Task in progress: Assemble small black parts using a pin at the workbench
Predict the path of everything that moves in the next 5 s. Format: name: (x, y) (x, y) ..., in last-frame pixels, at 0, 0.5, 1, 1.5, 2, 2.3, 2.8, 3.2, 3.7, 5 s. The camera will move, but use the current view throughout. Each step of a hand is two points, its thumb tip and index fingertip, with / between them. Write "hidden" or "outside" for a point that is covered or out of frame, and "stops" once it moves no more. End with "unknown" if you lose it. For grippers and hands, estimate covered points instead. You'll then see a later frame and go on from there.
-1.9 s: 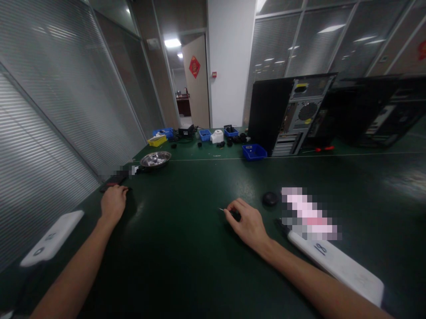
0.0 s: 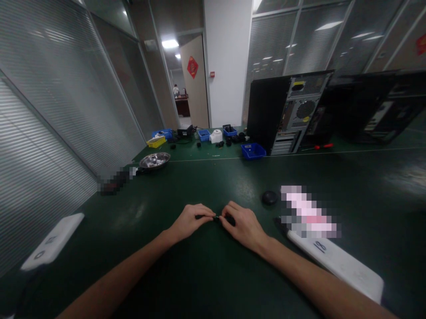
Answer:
small black part: (216, 218) (215, 221) (215, 218) (218, 218) (152, 189) hidden hidden hidden hidden hidden
left hand: (213, 220)/(218, 218) (214, 223)/(219, 220) (213, 221)/(224, 210) (215, 221)/(224, 217) (152, 192)/(155, 188) (125, 192)/(126, 191) (125, 193)/(129, 191) (126, 192)/(128, 191) (128, 191)/(128, 190) (213, 220)/(221, 220)
right hand: (222, 218)/(223, 219) (221, 220)/(222, 221) (225, 213)/(226, 214) (228, 212)/(230, 214) (228, 212)/(230, 214) (228, 213)/(229, 214) (228, 213)/(230, 215) (228, 214)/(229, 215) (228, 214)/(229, 215) (222, 219)/(222, 220)

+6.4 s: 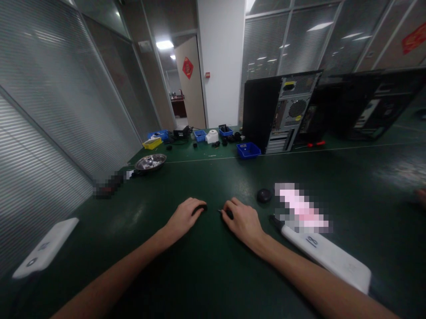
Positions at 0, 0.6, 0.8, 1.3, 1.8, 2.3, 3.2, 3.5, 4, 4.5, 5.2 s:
thin metal pin tool: (221, 210) (221, 210) (221, 212) (220, 211) (218, 212) (214, 217) (217, 212) stops
left hand: (200, 210)/(205, 204) (118, 195)/(119, 194) (118, 194)/(119, 192) (119, 197)/(120, 196) (198, 214)/(200, 212) (206, 222)/(212, 217) (208, 223)/(219, 210) (207, 223)/(218, 210) (197, 212)/(205, 205) (118, 195)/(117, 195) (119, 196)/(120, 195)
right hand: (224, 211)/(226, 213) (224, 212)/(226, 213) (224, 212)/(226, 213) (224, 212)/(226, 213) (222, 213)/(224, 214) (218, 218)/(219, 219) (220, 214)/(220, 215) (221, 215)/(223, 217) stops

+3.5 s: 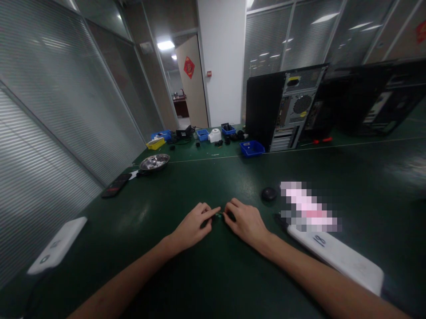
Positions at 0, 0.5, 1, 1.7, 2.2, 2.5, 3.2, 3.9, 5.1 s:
small black part: (214, 218) (206, 210) hidden hidden hidden hidden hidden hidden hidden
small black part: hidden hidden hidden hidden hidden hidden (137, 190) (214, 215) (214, 217)
left hand: (211, 222)/(222, 209) (201, 212)/(209, 204) (124, 195)/(123, 194) (124, 195)/(126, 194) (125, 196)/(127, 193) (125, 196)/(127, 194) (137, 190)/(137, 190) (211, 218)/(215, 212) (211, 221)/(222, 206)

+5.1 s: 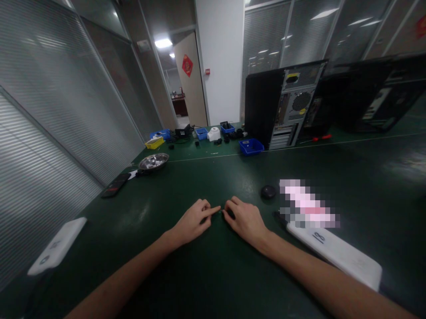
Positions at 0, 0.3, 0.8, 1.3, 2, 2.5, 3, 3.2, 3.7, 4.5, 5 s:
small black part: (213, 215) (217, 215) (159, 189) hidden hidden hidden hidden hidden hidden hidden hidden
small black part: hidden hidden hidden hidden hidden hidden hidden (140, 189) (218, 214) stops
left hand: (211, 219)/(221, 205) (215, 219)/(223, 212) (157, 192)/(159, 188) (125, 194)/(126, 191) (127, 195)/(128, 193) (126, 194)/(127, 193) (126, 195)/(127, 194) (139, 188)/(140, 188) (215, 217)/(218, 216) stops

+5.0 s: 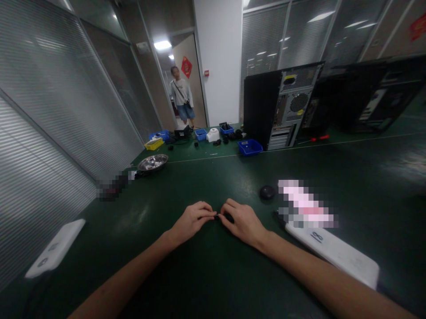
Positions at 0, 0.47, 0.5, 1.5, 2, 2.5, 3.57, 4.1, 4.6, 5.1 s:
small black part: (216, 216) (217, 217) (217, 216) (206, 207) (136, 191) hidden hidden hidden hidden hidden
small black part: hidden hidden hidden hidden hidden hidden hidden hidden (137, 190) (159, 185)
left hand: (213, 218)/(219, 217) (214, 218)/(221, 215) (214, 217)/(221, 214) (203, 209)/(209, 202) (134, 193)/(135, 190) (135, 191)/(136, 189) (134, 195)/(138, 190) (135, 194)/(138, 191) (136, 193)/(136, 191) (157, 187)/(158, 186)
right hand: (221, 216)/(222, 217) (221, 214)/(222, 215) (221, 214)/(222, 215) (227, 210)/(230, 211) stops

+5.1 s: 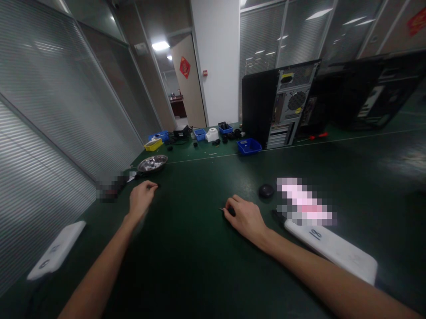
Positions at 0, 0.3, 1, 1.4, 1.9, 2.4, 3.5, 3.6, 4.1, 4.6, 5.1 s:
small black part: (158, 186) (217, 214) (215, 212) (216, 214) (216, 213) (215, 213) hidden hidden hidden hidden hidden
small black part: hidden hidden hidden hidden hidden hidden hidden hidden hidden (136, 192) (194, 194)
left hand: (157, 187)/(157, 187) (211, 212)/(213, 212) (211, 213)/(217, 211) (213, 216)/(219, 214) (213, 216)/(221, 206) (213, 215)/(220, 210) (133, 193)/(135, 190) (133, 193)/(135, 190) (134, 195)/(137, 192) (134, 194)/(135, 193) (188, 196)/(190, 194)

